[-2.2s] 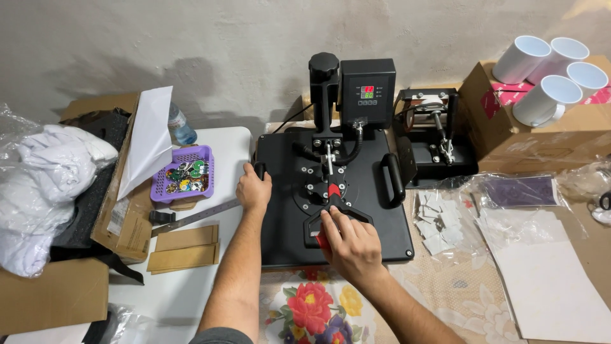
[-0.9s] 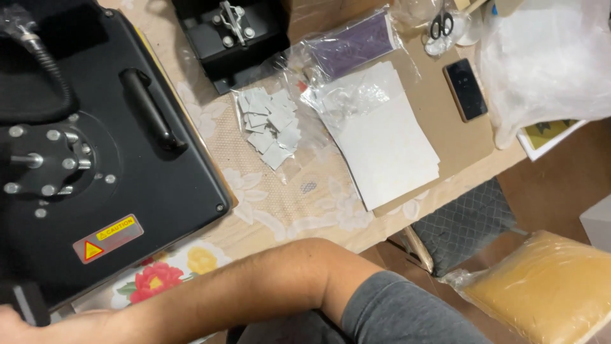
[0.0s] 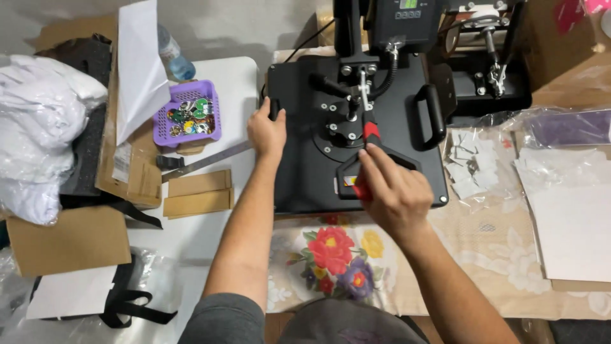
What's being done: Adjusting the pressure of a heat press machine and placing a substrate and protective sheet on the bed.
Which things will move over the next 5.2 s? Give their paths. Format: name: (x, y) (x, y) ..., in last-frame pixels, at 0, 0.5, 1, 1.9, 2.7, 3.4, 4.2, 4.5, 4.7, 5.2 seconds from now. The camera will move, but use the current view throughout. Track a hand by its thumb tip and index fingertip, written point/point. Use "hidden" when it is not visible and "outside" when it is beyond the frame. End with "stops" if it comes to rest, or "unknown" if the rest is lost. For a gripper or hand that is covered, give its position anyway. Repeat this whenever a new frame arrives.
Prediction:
left hand: (280, 111)/(265, 97) (281, 113)/(264, 100) (284, 111)/(269, 98) (282, 113)/(269, 98) (282, 114)/(268, 100) (283, 114)/(269, 100) (283, 115)/(271, 97) (283, 115)/(271, 99) (283, 115)/(273, 101) (282, 115)/(276, 105)
right hand: (366, 170)/(359, 151) (366, 165)/(362, 151) (372, 171)/(366, 151) (369, 169)/(367, 151) (380, 171)/(371, 144) (380, 170)/(371, 144) (375, 167)/(371, 145) stops

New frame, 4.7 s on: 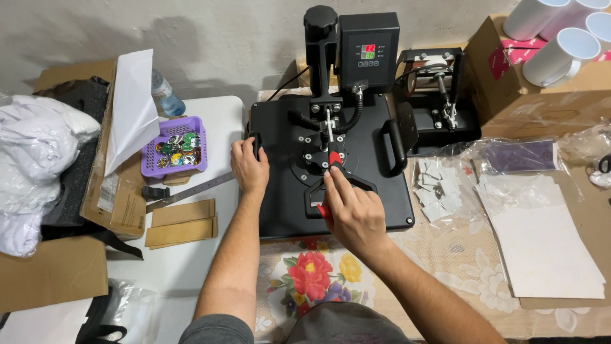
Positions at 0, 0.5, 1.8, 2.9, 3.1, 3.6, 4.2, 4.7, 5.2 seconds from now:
right hand: (332, 195)/(327, 176) (331, 195)/(326, 176) (332, 196)/(325, 177) (337, 197)/(323, 178) (336, 199)/(323, 178) (326, 202)/(322, 182) (327, 200)/(325, 180) (330, 201)/(325, 183) (321, 204)/(321, 183)

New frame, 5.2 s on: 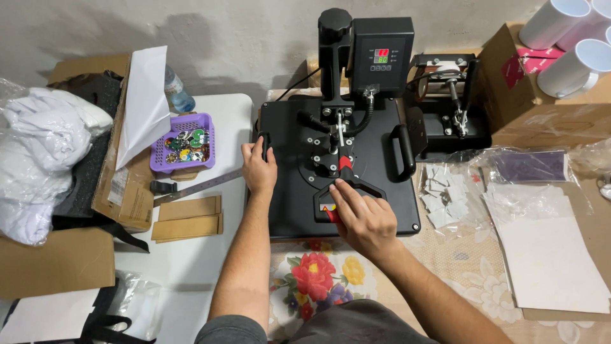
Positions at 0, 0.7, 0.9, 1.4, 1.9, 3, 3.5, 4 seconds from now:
heat press lever with red grip: (349, 215) (348, 214) (349, 213) (351, 213) (351, 203) outside stops
left hand: (270, 149)/(262, 139) (269, 149)/(261, 137) (270, 148)/(261, 137) (269, 153)/(261, 137) (267, 153)/(260, 136) (265, 145)/(257, 127) stops
right hand: (332, 207)/(333, 186) (331, 205)/(331, 184) (342, 201)/(335, 178) (346, 208)/(339, 180) (347, 211)/(339, 169) (338, 3)/(340, 9) (377, 94)/(378, 68) (418, 173)/(395, 147)

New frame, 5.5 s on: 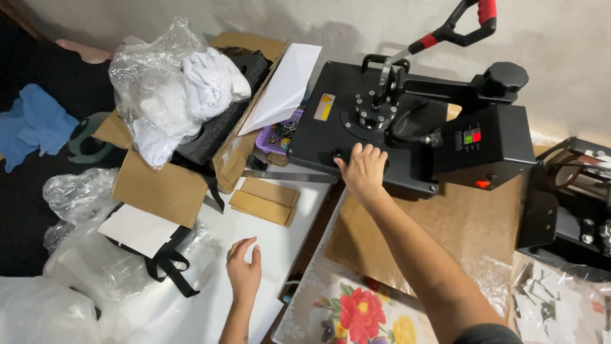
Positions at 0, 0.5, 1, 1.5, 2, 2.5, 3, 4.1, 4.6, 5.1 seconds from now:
brown protective sheet: (430, 225) (430, 225) (430, 225) (429, 226) (426, 221) (435, 232) outside (392, 343) stops
white substrate sheet: hidden hidden hidden hidden hidden hidden (425, 224) (425, 224) (400, 213) (361, 223)
left hand: (255, 248)/(256, 240) (297, 243)/(299, 236) (337, 191)/(333, 190) (351, 185)/(348, 184) (352, 180)/(348, 180) (346, 192)/(341, 191) (289, 309)/(287, 308) (326, 229)/(325, 231) (337, 206)/(334, 214) (299, 234)/(297, 235)
right hand: (336, 159)/(358, 159) (335, 163)/(356, 137) (497, 229)/(500, 229) (512, 242)/(515, 245) (508, 237)/(512, 240) (538, 250)/(536, 253) outside (513, 270)/(483, 274) (455, 251)/(430, 257) (469, 274)/(446, 272)

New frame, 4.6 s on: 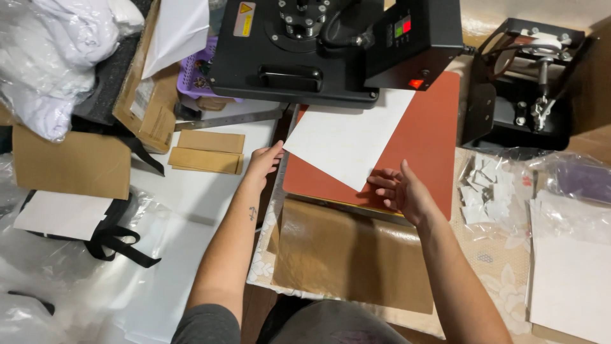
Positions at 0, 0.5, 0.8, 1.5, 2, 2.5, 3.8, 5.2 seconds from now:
white substrate sheet: (348, 134) (312, 153) (238, 220) (200, 262) stops
white substrate sheet: (573, 268) (573, 268) (573, 268) (573, 268) (573, 268) (588, 273) (478, 234) (428, 135)
left hand: (283, 141)/(283, 150) (252, 179)/(251, 180) (191, 269)/(191, 270) (131, 320)/(126, 317) (368, 245)/(383, 244) (472, 262)/(484, 262) (401, 207)/(399, 201) (294, 293)/(295, 256)
right hand: (404, 160)/(383, 172) (419, 180)/(399, 183) (399, 204)/(389, 184) (409, 254)/(400, 234) (517, 267)/(553, 261) (534, 288)/(543, 277) (487, 255)/(488, 243) (441, 283)/(445, 272)

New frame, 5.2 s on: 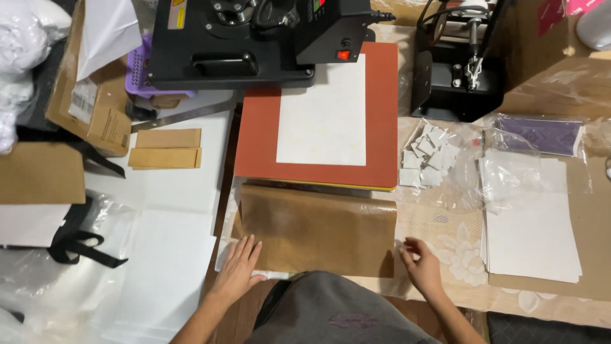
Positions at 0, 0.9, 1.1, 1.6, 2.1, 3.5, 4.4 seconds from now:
brown protective sheet: (317, 231) (323, 232) (320, 205) (324, 179) (326, 180) (321, 123) (321, 128)
left hand: (265, 276)/(261, 241) (246, 233)/(250, 228) (233, 154)/(234, 148) (242, 185)/(227, 181) (247, 211)/(236, 220) (236, 174)/(232, 173) (187, 217)/(187, 214)
right hand: (400, 248)/(404, 238) (401, 244)/(396, 239) (416, 182)/(421, 188) (399, 202)/(414, 195) (404, 223)/(400, 224) (395, 177)/(410, 167) (209, 90)/(210, 54)

